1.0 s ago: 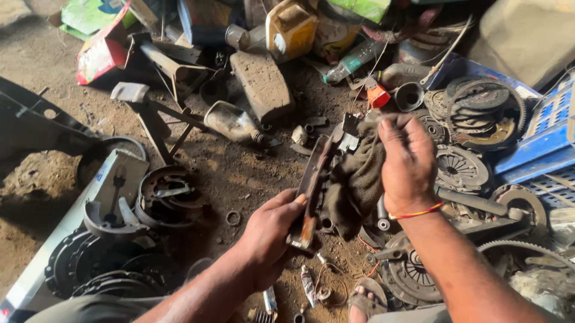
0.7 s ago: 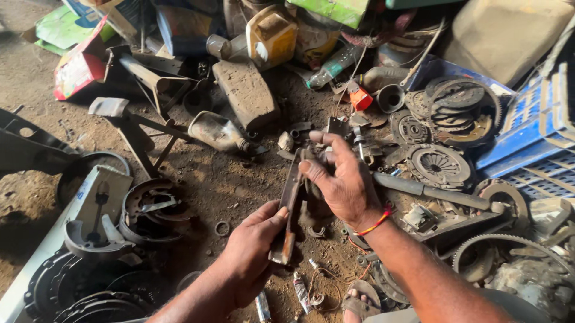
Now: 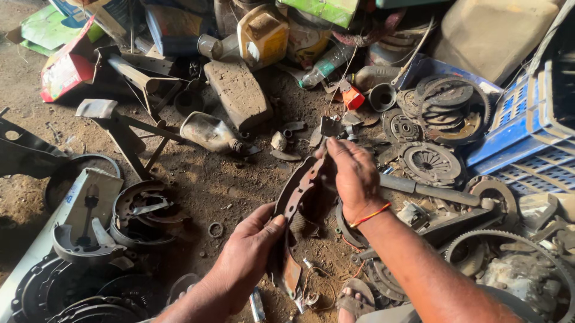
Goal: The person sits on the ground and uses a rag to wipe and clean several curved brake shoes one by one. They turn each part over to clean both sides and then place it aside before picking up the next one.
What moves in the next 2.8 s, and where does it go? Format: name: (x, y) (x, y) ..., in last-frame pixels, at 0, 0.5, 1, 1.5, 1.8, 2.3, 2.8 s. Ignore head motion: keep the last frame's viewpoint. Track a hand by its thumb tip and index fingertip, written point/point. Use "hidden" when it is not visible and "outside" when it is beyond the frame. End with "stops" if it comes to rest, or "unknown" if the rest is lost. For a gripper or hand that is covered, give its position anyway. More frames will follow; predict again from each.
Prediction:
curved metal brake shoe: (292, 208) (279, 198) (265, 191) (263, 195) (263, 203) (261, 204) (266, 192)
dirty brown rag: (316, 196) (328, 179) (317, 178) (311, 189) (285, 217) (296, 212) (310, 190)
left hand: (279, 217)/(289, 210) (271, 209)/(275, 199) (251, 195)/(265, 186) (253, 194)/(260, 189) (253, 196)/(263, 190) (250, 194)/(268, 202) (259, 186)/(263, 176)
right hand: (331, 139)/(318, 152) (348, 137)/(333, 140) (330, 154)/(310, 143) (308, 162)/(301, 159) (286, 202)/(286, 185) (287, 201)/(295, 200) (313, 165)/(307, 158)

